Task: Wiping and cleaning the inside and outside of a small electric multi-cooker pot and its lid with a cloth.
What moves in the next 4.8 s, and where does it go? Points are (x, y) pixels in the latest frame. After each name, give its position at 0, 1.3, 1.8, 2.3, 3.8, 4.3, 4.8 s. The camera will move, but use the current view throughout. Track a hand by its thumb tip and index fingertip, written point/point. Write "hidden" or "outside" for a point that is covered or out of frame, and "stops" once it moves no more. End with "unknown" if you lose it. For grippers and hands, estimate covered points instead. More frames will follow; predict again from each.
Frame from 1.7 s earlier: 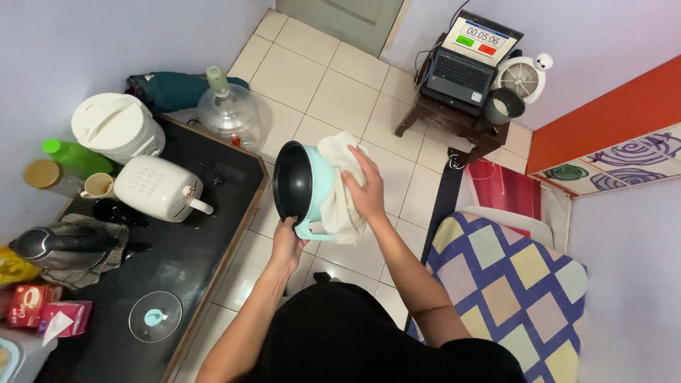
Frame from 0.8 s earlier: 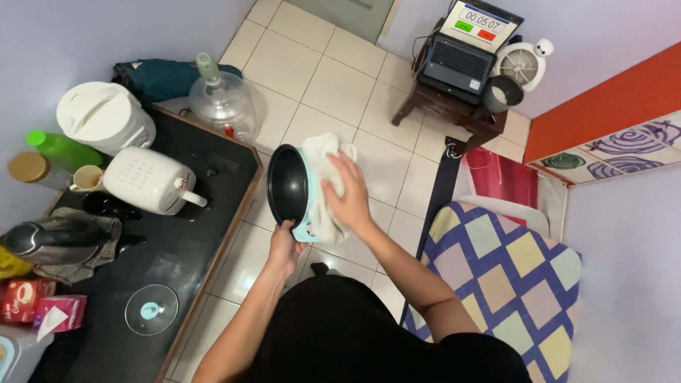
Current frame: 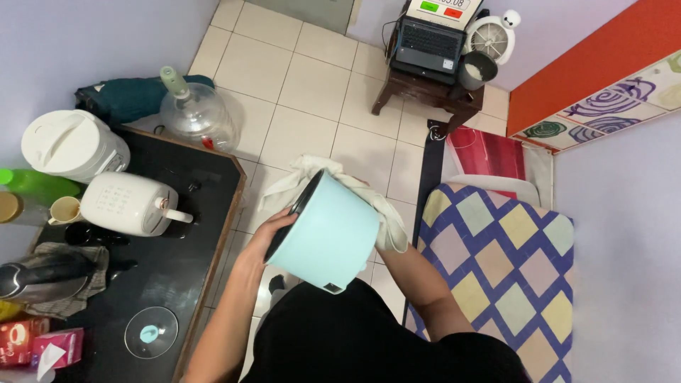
light blue multi-cooker pot: (325, 230) (201, 239) (170, 235) (186, 222) (246, 212) (287, 227) (289, 246)
white cloth: (346, 183) (278, 215) (261, 231) (230, 254) (253, 205) (303, 173) (246, 227)
left hand: (295, 216)/(304, 208) (210, 230)/(227, 225) (206, 238)/(215, 240) (211, 247)/(216, 243) (239, 250)/(242, 242) (244, 232)/(256, 220) (265, 246)/(272, 233)
right hand: (342, 173)/(332, 154) (271, 197)/(254, 175) (241, 216)/(230, 208) (256, 266)/(231, 270) (248, 202)/(241, 171) (282, 192)/(268, 170) (278, 273)/(242, 263)

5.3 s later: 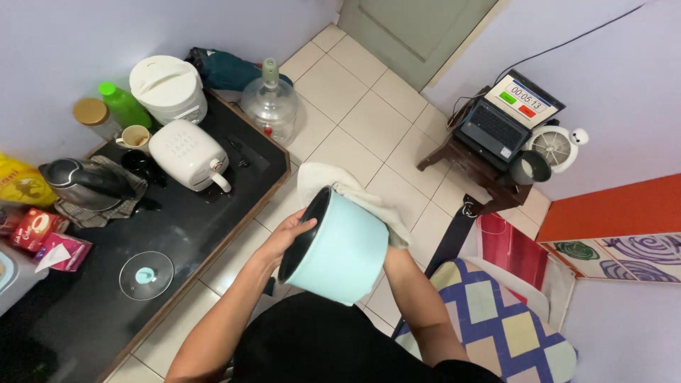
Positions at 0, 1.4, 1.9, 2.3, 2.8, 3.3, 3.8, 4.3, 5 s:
light blue multi-cooker pot: (335, 247) (234, 207) (218, 199) (218, 195) (222, 195) (263, 208) (308, 227) (334, 221) (349, 223)
white cloth: (351, 191) (294, 193) (287, 204) (293, 215) (261, 218) (267, 191) (325, 207) (385, 231) (379, 254)
left hand: (316, 222)/(326, 209) (232, 196)/(251, 185) (221, 193)/(242, 186) (223, 196)/(244, 191) (235, 215)/(240, 214) (258, 233)/(266, 235) (282, 244)/(291, 244) (322, 230)/(320, 222) (335, 245)/(339, 248)
right hand: (371, 203)/(357, 180) (295, 177)/(292, 162) (290, 188)/(290, 167) (296, 193)/(302, 175) (262, 221)/(270, 199) (265, 188)/(270, 164) (310, 185)/(305, 170) (347, 204)/(341, 191) (376, 247)/(390, 228)

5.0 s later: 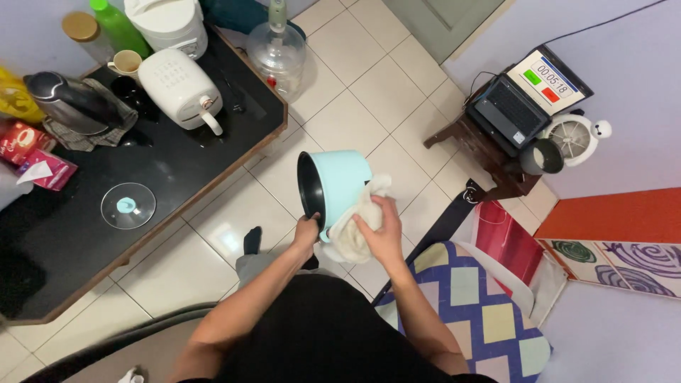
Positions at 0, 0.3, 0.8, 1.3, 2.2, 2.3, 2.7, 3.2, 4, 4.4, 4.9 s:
light blue multi-cooker pot: (335, 191) (369, 211) (378, 206) (357, 191) (350, 182) (354, 183) (351, 186) (347, 198) (311, 159) (318, 154) (334, 144)
white cloth: (356, 223) (406, 200) (426, 237) (401, 224) (380, 181) (387, 184) (388, 186) (404, 196) (345, 217) (356, 207) (391, 209)
left hand: (318, 212)/(322, 216) (343, 225)/(345, 229) (367, 220)/(371, 213) (339, 214)/(344, 218) (324, 202)/(327, 206) (324, 200)/(328, 202) (321, 198)/(324, 199) (341, 184)/(356, 186) (326, 179)/(330, 187) stops
right hand: (355, 216)/(371, 198) (403, 184)/(409, 166) (400, 222)/(394, 211) (391, 229)/(408, 215) (379, 176)/(389, 155) (385, 169)/(396, 153) (393, 169)/(400, 151) (399, 187)/(408, 171) (338, 226)/(359, 201) (349, 228)/(358, 202) (394, 226)/(404, 206)

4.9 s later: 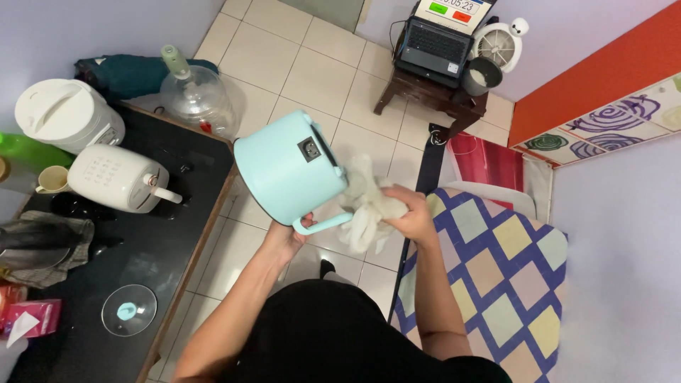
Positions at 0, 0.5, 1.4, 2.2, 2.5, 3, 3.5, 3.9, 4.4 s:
light blue multi-cooker pot: (289, 168) (317, 200) (310, 212) (322, 243) (341, 246) (344, 241) (334, 231) (300, 216) (280, 208)
white cloth: (367, 204) (351, 186) (327, 208) (331, 247) (361, 235) (358, 235) (355, 222) (317, 206) (305, 208)
left hand: (301, 206)/(304, 207) (306, 230)/(316, 227) (302, 243)/(307, 239) (324, 276)/(329, 271) (338, 277)/(339, 276) (346, 269)/(352, 266) (327, 261)/(328, 260) (296, 248)/(301, 245) (271, 241)/(274, 239)
right hand: (377, 219)/(377, 197) (352, 195)/(358, 167) (333, 222)/(332, 175) (333, 262)/(328, 233) (354, 229)/(354, 213) (360, 227)/(340, 214) (347, 214)/(338, 192) (322, 200)/(310, 185) (301, 204)/(288, 177)

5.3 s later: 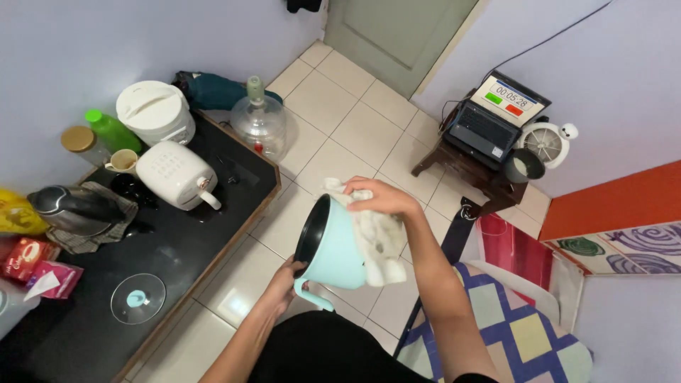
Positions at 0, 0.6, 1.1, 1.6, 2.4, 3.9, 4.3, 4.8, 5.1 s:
light blue multi-cooker pot: (334, 243) (283, 224) (288, 230) (301, 231) (315, 230) (299, 222) (294, 218) (300, 213) (302, 215)
white cloth: (377, 236) (348, 252) (342, 239) (359, 251) (369, 259) (381, 225) (348, 264) (356, 272) (369, 257)
left hand: (304, 262)/(310, 256) (296, 234)/(305, 231) (297, 234)/(316, 228) (309, 246)/(325, 243) (326, 238)/(340, 237) (322, 246)/(322, 253) (324, 238)/(325, 243) stops
right hand: (350, 210)/(347, 200) (346, 216)/(341, 211) (336, 243)/(350, 236) (367, 236)/(367, 211) (382, 256)/(376, 246) (398, 234)/(400, 220) (349, 256)/(367, 232) (360, 263)/(369, 238) (379, 253)/(386, 233)

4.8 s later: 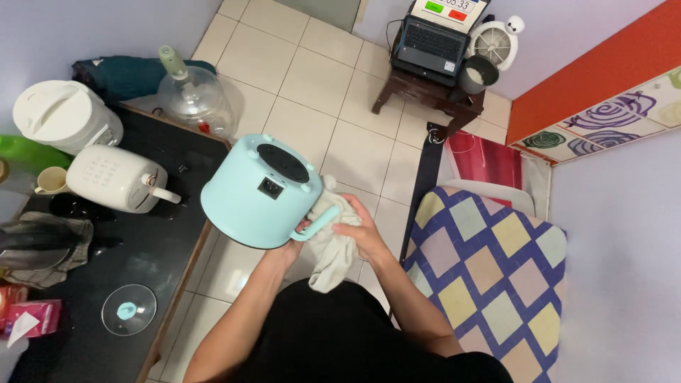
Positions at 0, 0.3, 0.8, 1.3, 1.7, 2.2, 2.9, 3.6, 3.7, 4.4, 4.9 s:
light blue multi-cooker pot: (262, 191) (263, 193) (269, 189) (276, 173) (296, 181) (290, 189) (293, 194) (292, 237) (270, 208) (256, 192) (253, 191)
white cloth: (333, 236) (342, 219) (356, 205) (303, 215) (302, 203) (312, 203) (339, 204) (370, 228) (358, 229) (314, 214) (325, 220)
left hand: (294, 210)/(296, 213) (294, 211)/(296, 215) (282, 212)/(284, 207) (286, 217)/(287, 208) (284, 223)/(289, 219) (282, 225)/(290, 220) (268, 226)/(270, 222) (284, 215)/(297, 202) (270, 198)/(281, 178) (283, 201)/(304, 196) (283, 212)/(287, 212)
right hand: (334, 226)/(338, 198) (350, 212)/(353, 189) (371, 205)/(376, 176) (306, 244)/(294, 224) (311, 222)/(306, 194) (312, 219)/(307, 200) (347, 192)/(349, 171) (331, 195)/(312, 174) (326, 198)/(310, 170) (314, 252)/(319, 191) (321, 232)/(317, 196)

